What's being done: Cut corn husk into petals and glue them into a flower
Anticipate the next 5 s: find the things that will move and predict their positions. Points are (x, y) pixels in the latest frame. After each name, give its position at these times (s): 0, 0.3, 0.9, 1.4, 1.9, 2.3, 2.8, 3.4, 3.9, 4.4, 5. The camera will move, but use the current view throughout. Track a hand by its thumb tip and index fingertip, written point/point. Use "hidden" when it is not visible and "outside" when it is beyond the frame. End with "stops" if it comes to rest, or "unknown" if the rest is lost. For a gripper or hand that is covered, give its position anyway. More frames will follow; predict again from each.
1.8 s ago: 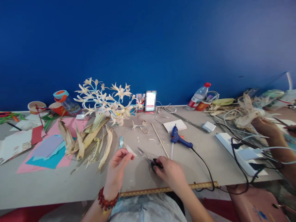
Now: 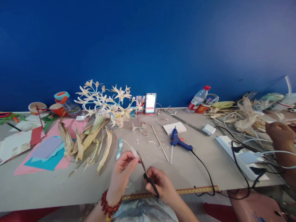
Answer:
black-handled scissors: (146, 175) (146, 175) (146, 177) (147, 178) (147, 177) (146, 177) (146, 177) (146, 176) (146, 176) (146, 172) (147, 155)
left hand: (138, 158)/(137, 161) (138, 158)/(136, 162) (138, 160)/(138, 164) (136, 160)/(138, 163) (139, 161)/(139, 166) (138, 161)/(138, 166) (136, 159)/(137, 168) (137, 160)/(137, 169) (138, 160)/(137, 169) (137, 157)/(137, 165) (136, 154)/(135, 158)
right hand: (147, 187)/(150, 182) (147, 188)/(150, 183) (148, 192)/(151, 186) (148, 192)/(151, 186) (148, 191)/(151, 185) (147, 191)/(150, 185) (146, 192)/(151, 186) (148, 191)/(151, 185) (147, 189)/(152, 184) (145, 184)/(153, 180) (147, 161)/(153, 161)

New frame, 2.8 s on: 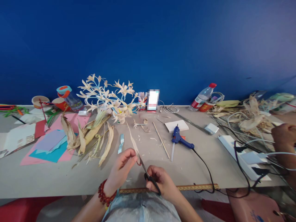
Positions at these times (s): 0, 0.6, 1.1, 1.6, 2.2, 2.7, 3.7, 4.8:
black-handled scissors: (147, 173) (147, 172) (147, 171) (147, 168) (148, 151) (148, 150) (145, 148) (147, 152)
small pale corn husk piece: (136, 150) (138, 150) (138, 151) (137, 150) (138, 152) (139, 150) (142, 152) (133, 147)
left hand: (138, 155)/(138, 163) (139, 155)/(139, 164) (140, 156)/(139, 165) (138, 153)/(138, 161) (138, 150)/(137, 154) (140, 149)/(138, 152) (142, 153)/(142, 154) (132, 146)/(132, 149)
right hand: (147, 186)/(151, 181) (149, 186)/(152, 180) (148, 184)/(153, 179) (145, 179)/(153, 176) (148, 157)/(154, 157) (148, 155)/(153, 151) (147, 154)/(147, 157) (154, 157)/(154, 155)

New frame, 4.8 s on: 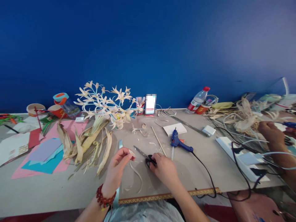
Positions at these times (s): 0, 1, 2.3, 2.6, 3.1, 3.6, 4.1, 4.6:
black-handled scissors: (147, 157) (146, 172) (147, 175) (148, 175) (149, 176) stops
small pale corn husk piece: (132, 154) (135, 154) (135, 155) (135, 155) (137, 157) (138, 159) (138, 161) (139, 162)
left hand: (132, 153)/(131, 156) (135, 154)/(133, 159) (135, 155)/(134, 160) (135, 156)/(134, 160) (137, 157)/(135, 161) (139, 159)/(136, 163) stops
right hand: (154, 163)/(153, 160) (147, 187)/(150, 181) (149, 186)/(152, 185) (149, 186)/(153, 186) (153, 190)/(153, 187) (151, 189)/(154, 186) (151, 188)/(154, 186) (153, 190)/(155, 187)

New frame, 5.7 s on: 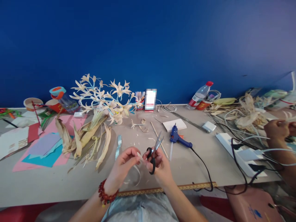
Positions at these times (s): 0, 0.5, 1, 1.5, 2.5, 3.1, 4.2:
black-handled scissors: (154, 152) (156, 147) (145, 152) (143, 151) stops
left hand: (140, 157)/(137, 159) (138, 155)/(137, 160) (134, 152)/(133, 156) (135, 153)/(134, 158) (133, 157)/(135, 158) (130, 156)/(134, 155) (139, 160)/(144, 160)
right hand: (142, 163)/(150, 156) (147, 157)/(152, 153) (151, 158)/(151, 153) (147, 156)/(143, 151) (147, 160)/(147, 164) stops

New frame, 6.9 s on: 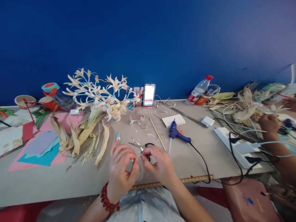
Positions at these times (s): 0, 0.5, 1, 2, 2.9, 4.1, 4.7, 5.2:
small pale corn husk piece: (140, 155) (140, 155) (141, 156) (141, 156) (142, 157) (149, 151) (141, 162) (144, 165)
left hand: (135, 158)/(138, 162) (136, 158)/(139, 160) (139, 158)/(141, 158) (135, 158)/(138, 154) (138, 159)/(142, 162) (134, 157)/(137, 161) (130, 157)/(138, 155) (133, 157)/(133, 162)
right hand: (145, 156)/(144, 159) (145, 157)/(145, 159) (146, 157)/(146, 160) (149, 157)/(147, 161) (146, 159)/(143, 162) (152, 153)/(150, 157) (144, 164)/(145, 167) (147, 165)/(149, 167)

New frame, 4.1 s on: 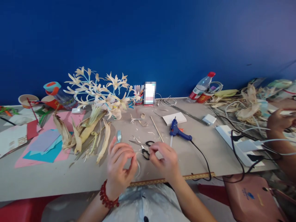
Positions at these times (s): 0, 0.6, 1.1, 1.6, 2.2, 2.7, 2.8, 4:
small pale corn husk piece: (149, 148) (141, 159) (143, 162) (143, 165) (142, 165) (141, 163) (141, 162) (145, 163)
left hand: (133, 155)/(137, 158) (130, 154)/(137, 152) (132, 154)/(133, 159) (141, 162)/(138, 165) (139, 161)/(137, 164) (140, 161)/(139, 163) (142, 163)/(139, 164) (142, 161)/(139, 163)
right hand: (151, 150)/(150, 154) (143, 161)/(144, 164) (146, 162)/(149, 164) (144, 166)/(146, 167) (144, 165)/(147, 166) (143, 162)/(146, 164) (142, 164)/(147, 165) (145, 165)/(147, 163)

